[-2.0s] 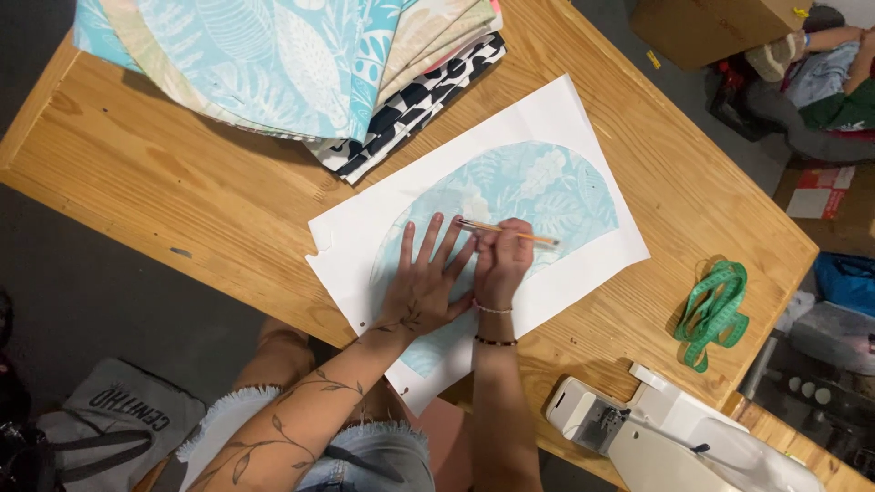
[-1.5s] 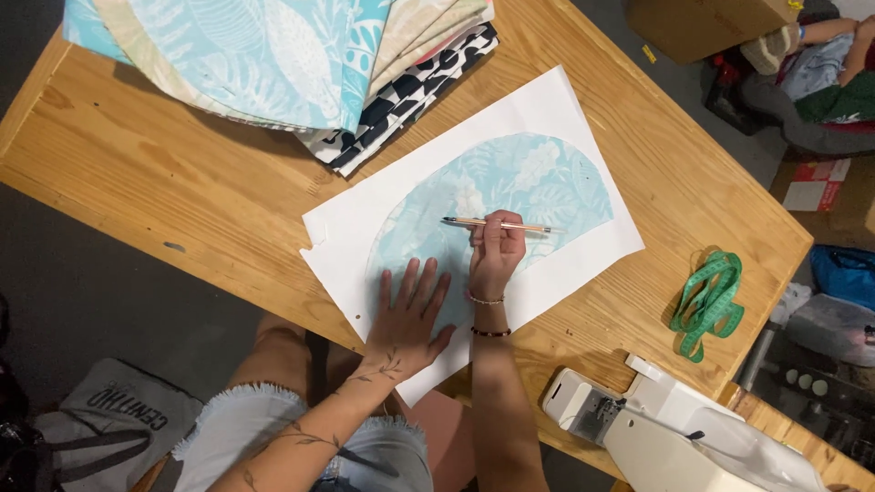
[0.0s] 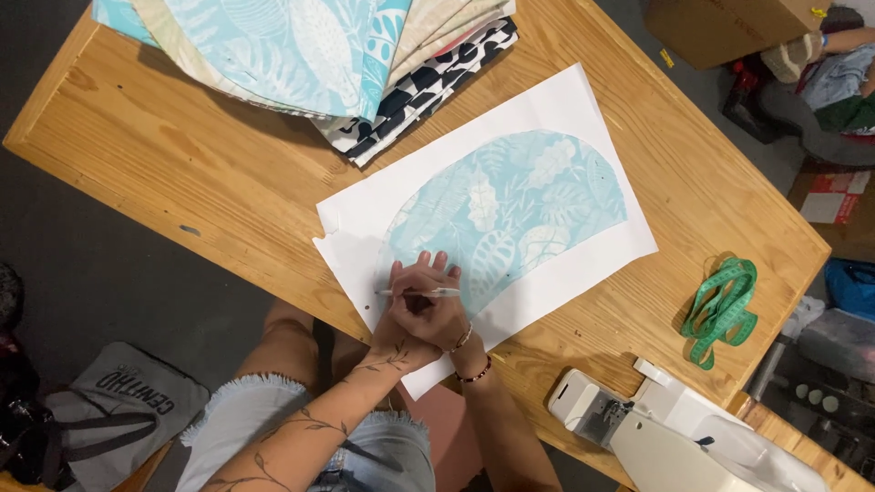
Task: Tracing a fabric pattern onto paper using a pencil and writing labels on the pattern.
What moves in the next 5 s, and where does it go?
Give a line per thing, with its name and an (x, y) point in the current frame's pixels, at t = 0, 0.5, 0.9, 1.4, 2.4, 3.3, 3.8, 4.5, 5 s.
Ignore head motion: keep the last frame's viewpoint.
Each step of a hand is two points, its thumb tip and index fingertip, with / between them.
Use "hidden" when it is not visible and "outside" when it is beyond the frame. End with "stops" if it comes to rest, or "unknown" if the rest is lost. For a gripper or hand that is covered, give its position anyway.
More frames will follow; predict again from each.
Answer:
orange pen-like pencil: (418, 292) (429, 285) (511, 274) (505, 277) (390, 371) (398, 391) (398, 392) (391, 379) (404, 396)
left hand: (397, 282)/(405, 271) (461, 318)/(445, 266) (462, 330)/(461, 273) (409, 330)/(414, 330) (385, 311)/(417, 333) (384, 309)/(414, 334) (387, 317)/(411, 335) stops
right hand: (400, 290)/(400, 288) (415, 275)/(416, 278) (501, 288)/(477, 279) (498, 288)/(478, 287) (378, 339)/(383, 348) (392, 354)/(396, 359) (392, 355)/(396, 361) (385, 341)/(390, 347) (400, 360)/(404, 367)

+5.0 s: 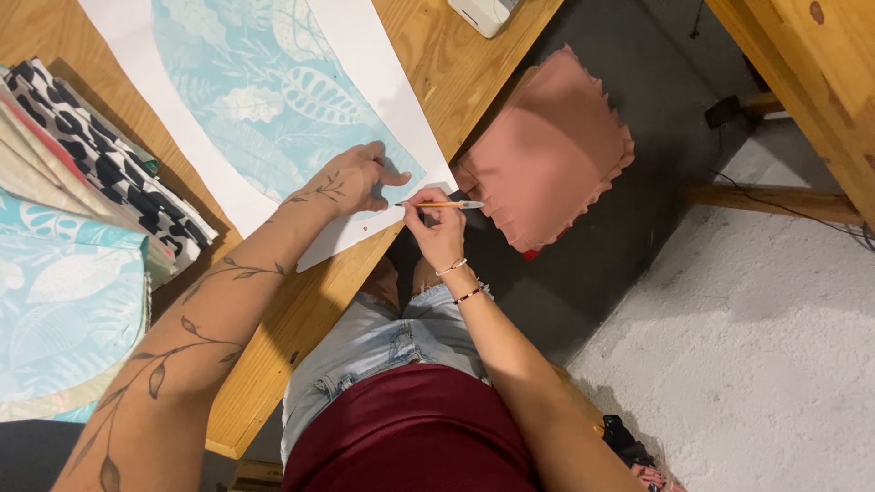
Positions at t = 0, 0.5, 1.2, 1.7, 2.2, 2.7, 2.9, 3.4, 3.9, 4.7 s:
orange pen-like pencil: (440, 204) (448, 200) (449, 201) (453, 198) (457, 192) (465, 188) (467, 187) (484, 179) (396, 129) (356, 73)
light blue leaf-print fabric piece: (268, 82) (268, 82) (268, 82) (268, 82) (268, 82) (268, 82) (268, 82) (268, 82) (268, 82) outside
left hand: (380, 209)/(399, 184) (387, 203)/(401, 184) (394, 195)/(402, 184) (395, 192)/(402, 185) (395, 191)/(403, 186) (395, 191)/(403, 186) (394, 190)/(403, 185) (395, 190)/(402, 182) (275, 183)/(248, 162) outside
right hand: (406, 205)/(412, 203) (413, 200)/(418, 198) (413, 201)/(418, 200) (417, 197)/(421, 194) (419, 190)/(424, 188) (429, 182)/(434, 180) (431, 180)/(436, 179) (448, 169)/(455, 167) (396, 175)/(418, 157) (357, 124)/(382, 118)

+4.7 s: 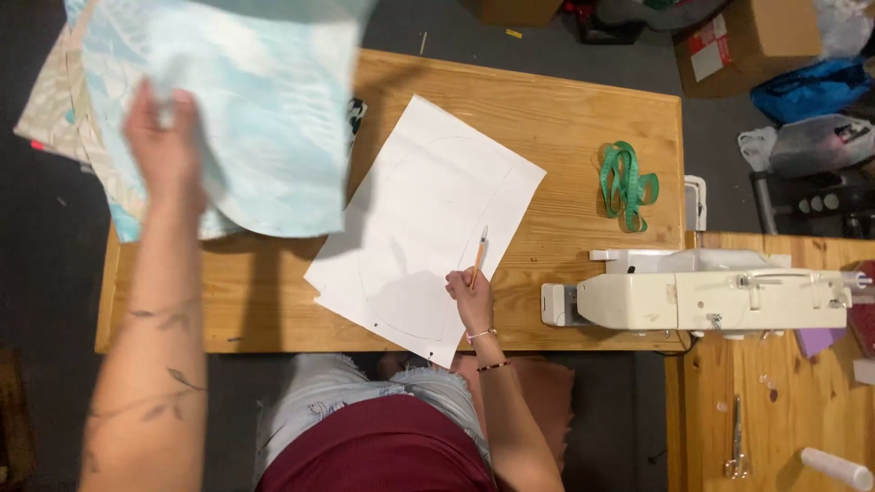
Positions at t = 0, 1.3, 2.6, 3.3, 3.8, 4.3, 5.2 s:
orange pen-like pencil: (480, 257) (525, 254) (499, 160) (502, 161) (506, 164) (507, 166) (521, 169)
light blue leaf-print fabric piece: (239, 96) (251, 128) stops
large white paper sheet: (425, 230) (481, 197) (492, 175) stops
left hand: (188, 93)/(164, 80) (418, 239)/(407, 209) (420, 199)/(415, 161) stops
right hand: (452, 274)/(466, 286) (487, 266)/(497, 276) (473, 158)/(472, 153) (476, 157)/(476, 153) (479, 156)/(481, 151) (481, 160)/(482, 154) (494, 161)/(495, 157)

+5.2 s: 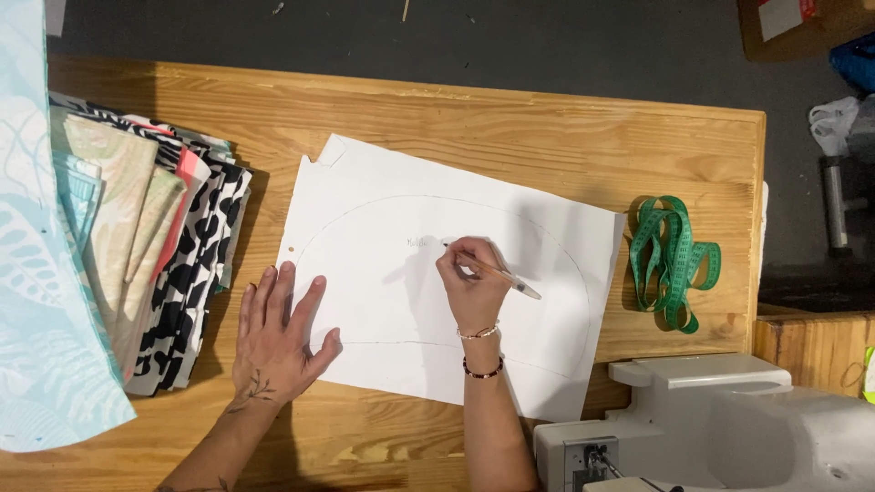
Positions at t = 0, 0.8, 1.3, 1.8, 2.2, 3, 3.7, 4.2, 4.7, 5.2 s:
orange pen-like pencil: (492, 271) (499, 276) (497, 276) (503, 272) (506, 276) (511, 276) (518, 279) stops
right hand: (451, 255)/(451, 253) (454, 255)/(459, 249) (455, 256)/(461, 250) (459, 256)/(464, 251) (462, 255)/(468, 250) (471, 253)/(475, 249) (474, 256)/(481, 251) stops

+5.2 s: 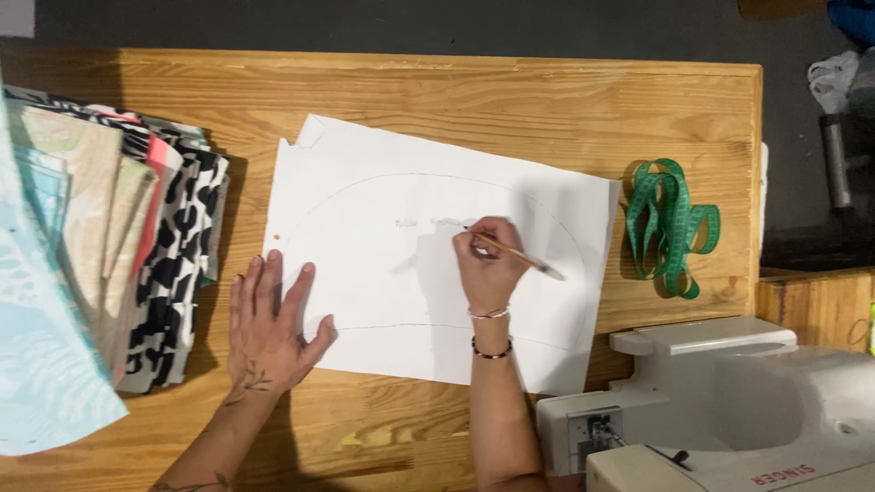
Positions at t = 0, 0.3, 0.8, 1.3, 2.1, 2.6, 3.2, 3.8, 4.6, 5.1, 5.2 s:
orange pen-like pencil: (513, 251) (469, 271) (446, 261) (453, 260) (467, 267) (471, 270) (475, 269) (479, 270) (539, 273) stops
left hand: (330, 316)/(311, 266) (329, 316)/(310, 265) (343, 300)/(314, 263) (381, 201)/(398, 185) (385, 202)/(396, 185) stops
right hand: (471, 232)/(475, 230) (417, 253)/(422, 246) (407, 250)/(403, 251) (409, 241)/(412, 239) (419, 240)/(420, 242) (425, 244)/(428, 240) (426, 243)/(429, 241) (432, 245)/(434, 242) (496, 242)/(510, 250) (488, 242)/(501, 250) (488, 242)/(500, 251)

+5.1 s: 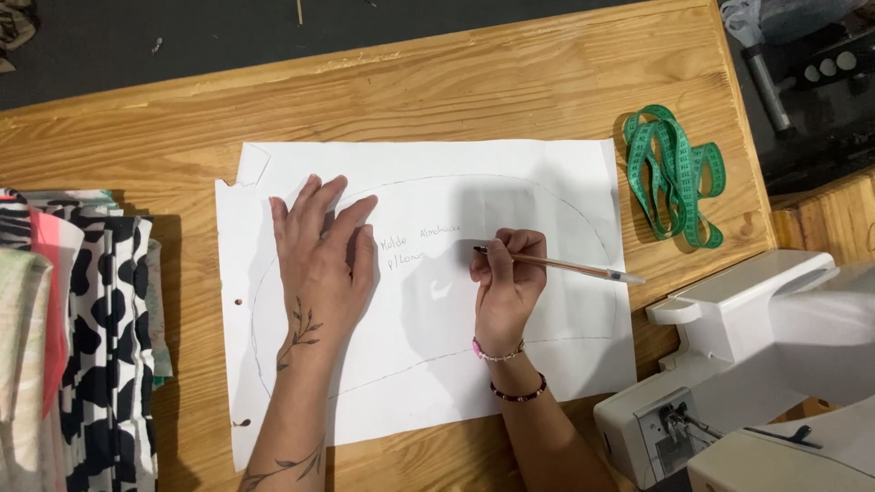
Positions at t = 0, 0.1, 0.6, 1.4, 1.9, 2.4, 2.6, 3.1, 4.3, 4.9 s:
orange pen-like pencil: (558, 264) (558, 268) (582, 266) (497, 280) (509, 276) (626, 300) (638, 303) (708, 409) hidden hidden
large white paper sheet: (425, 283) (425, 283) (425, 283) (425, 283) (425, 283) (425, 283) (425, 283) (351, 363) outside outside
left hand: (366, 228)/(372, 206) (366, 227)/(372, 206) (366, 228)/(370, 207) (387, 235)/(369, 205) (387, 232)/(368, 202) (293, 272)/(263, 244) (281, 381)/(189, 348) outside outside outside
right hand: (494, 244)/(512, 250) (494, 245)/(512, 251) (519, 245)/(537, 251) (437, 266)/(443, 259) (446, 254)/(454, 255) (513, 236)/(528, 236) (521, 234)/(537, 237) (605, 305)/(617, 293) unknown

